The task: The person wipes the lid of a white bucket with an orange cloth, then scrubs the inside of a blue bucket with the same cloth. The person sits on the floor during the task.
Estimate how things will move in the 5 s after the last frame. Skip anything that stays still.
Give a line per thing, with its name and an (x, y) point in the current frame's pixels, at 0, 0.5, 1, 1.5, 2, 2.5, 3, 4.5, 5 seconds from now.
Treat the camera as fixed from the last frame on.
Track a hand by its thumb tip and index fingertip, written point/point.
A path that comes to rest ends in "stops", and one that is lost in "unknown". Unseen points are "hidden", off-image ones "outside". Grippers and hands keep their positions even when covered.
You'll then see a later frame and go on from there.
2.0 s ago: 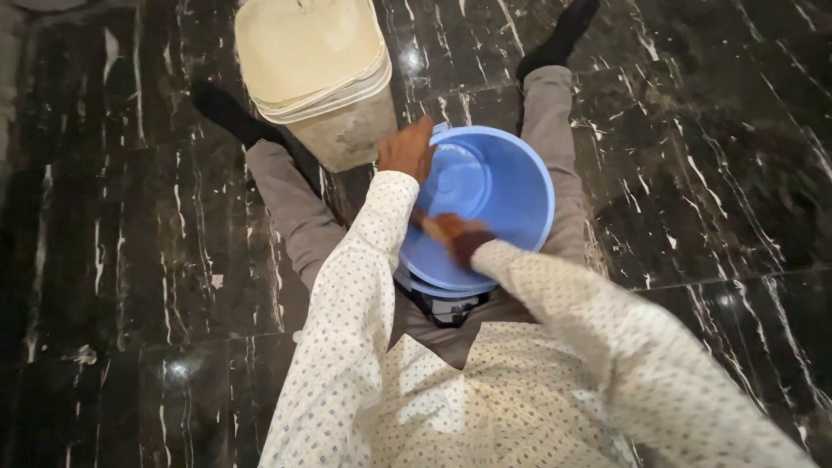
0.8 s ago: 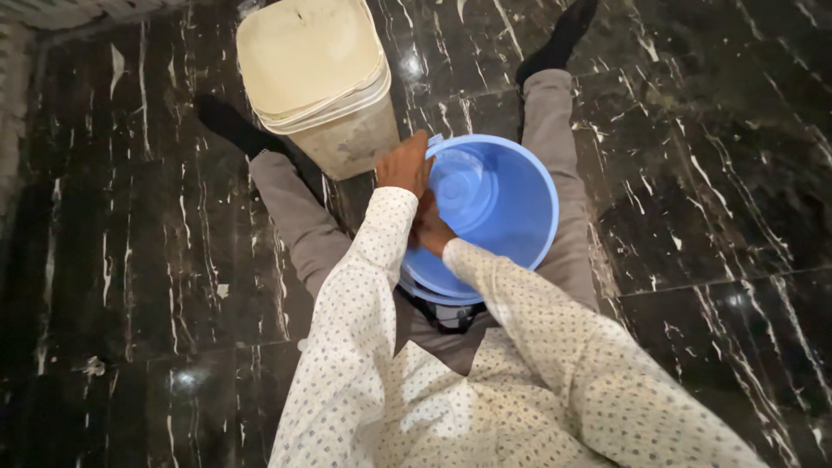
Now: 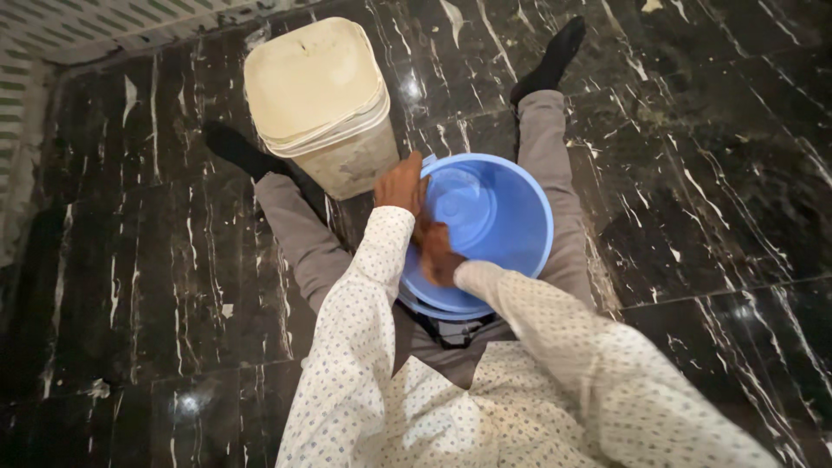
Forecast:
orange cloth: (430, 239) (416, 233) (437, 253) (420, 248) (435, 185) (455, 178) (427, 208) (437, 201) (472, 173)
left hand: (428, 176)/(416, 165) (423, 176)/(412, 166) (422, 171)/(412, 163) (420, 170)/(407, 164) (433, 169)/(410, 171) (427, 166)/(409, 173) (427, 160)/(413, 152) (445, 158)/(437, 159) (440, 158)/(434, 155)
right hand: (423, 251)/(419, 237) (408, 242)/(392, 232) (427, 254)/(426, 246) (424, 264)/(418, 259) (413, 219)/(415, 208) (464, 175)/(461, 166) (428, 211)/(422, 193) (437, 196)/(433, 181) (488, 174)/(496, 149)

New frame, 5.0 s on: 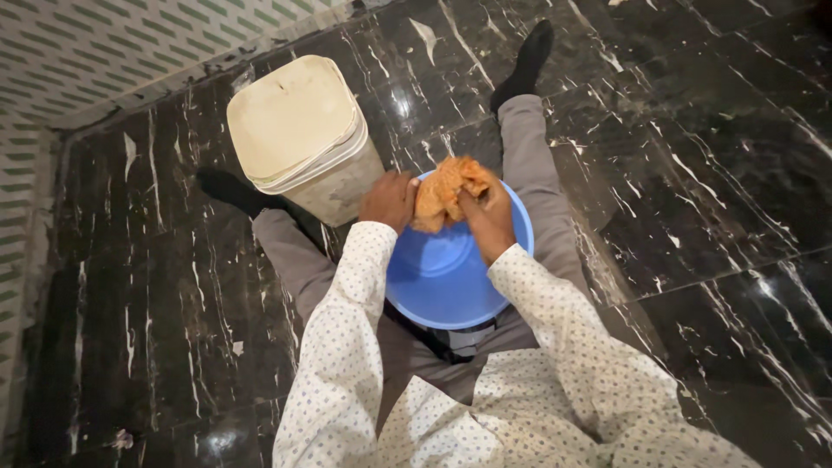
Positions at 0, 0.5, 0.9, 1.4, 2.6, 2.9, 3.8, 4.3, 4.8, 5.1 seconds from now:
blue plastic bucket: (455, 252) (454, 247) (450, 246) (448, 245) (452, 246) (449, 246) (460, 229) (462, 220) stops
orange cloth: (449, 191) (515, 194) (513, 178) (517, 223) (532, 234) (515, 225) (469, 259) (462, 260) (467, 233) (462, 240)
left hand: (416, 181)/(410, 177) (412, 180)/(405, 182) (406, 181)/(401, 181) (405, 181)/(396, 186) (403, 184)/(395, 183) (406, 186)/(397, 186) (409, 175)/(401, 171) (401, 174)/(392, 174) stops
right hand: (464, 190)/(467, 164) (506, 206)/(510, 182) (499, 198)/(498, 166) (512, 229)/(519, 203) (534, 260)/(524, 228) (503, 246)/(492, 216) (462, 285)/(454, 276) (453, 284)/(445, 265) (450, 259)/(442, 240) (437, 259)/(441, 248)

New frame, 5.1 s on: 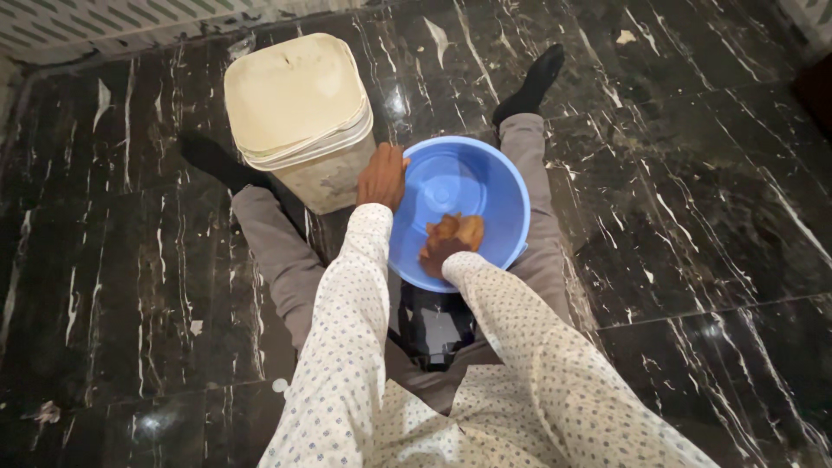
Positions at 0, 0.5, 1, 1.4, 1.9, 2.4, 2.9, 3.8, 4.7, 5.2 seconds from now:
blue plastic bucket: (458, 211) (460, 211) (460, 217) (461, 215) (461, 219) (461, 221) (456, 211) (458, 286) (471, 215) (447, 215)
orange cloth: (452, 237) (459, 236) (461, 239) (406, 241) (415, 253) (463, 261) (455, 273) (504, 224) (653, 142) (576, 168)
left hand: (409, 162)/(401, 157) (413, 161)/(404, 157) (414, 165)/(407, 158) (414, 165)/(405, 160) (412, 167)/(404, 163) (412, 170)/(402, 168) (393, 172)/(385, 172) (421, 229)/(419, 221) (359, 215)/(378, 223) (372, 237)/(388, 231)
right hand: (426, 251)/(431, 241) (440, 253)/(446, 243) (455, 258)/(460, 245) (400, 246)/(401, 227) (411, 270)/(410, 255) (450, 284)/(456, 277) (461, 283)/(454, 271) (500, 249)/(487, 234) (703, 156)/(747, 136) (553, 192)/(571, 173)

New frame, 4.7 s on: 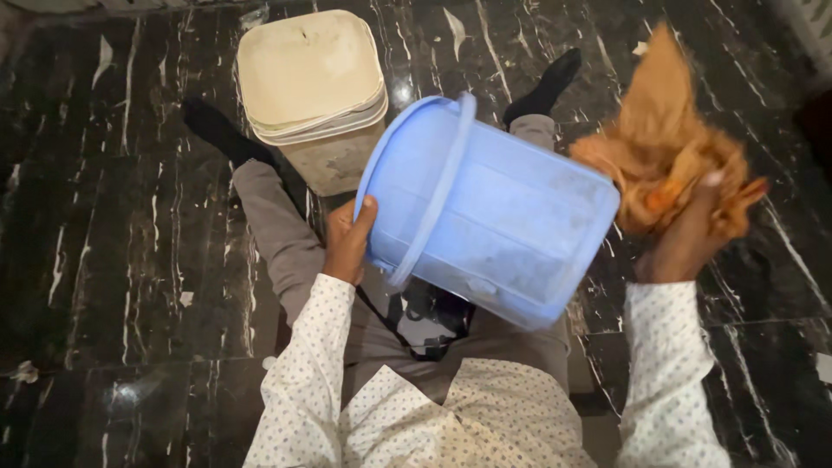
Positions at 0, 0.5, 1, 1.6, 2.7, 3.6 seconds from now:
blue plastic bucket: (481, 212) (456, 210) (425, 219) (413, 221) (420, 233) (430, 224)
orange cloth: (666, 156) (590, 174) (453, 191) (438, 191) (463, 196) (415, 201)
left hand: (371, 201)/(387, 212) (379, 224)/(395, 221) (368, 232)/(380, 228) (367, 225)/(375, 221) (386, 244)/(385, 238) (385, 247)/(385, 248)
right hand: (714, 174)/(755, 159) (566, 195)/(585, 179) (440, 256)/(435, 228) (425, 245)/(423, 221) (473, 202)/(473, 196) (404, 257)/(402, 232)

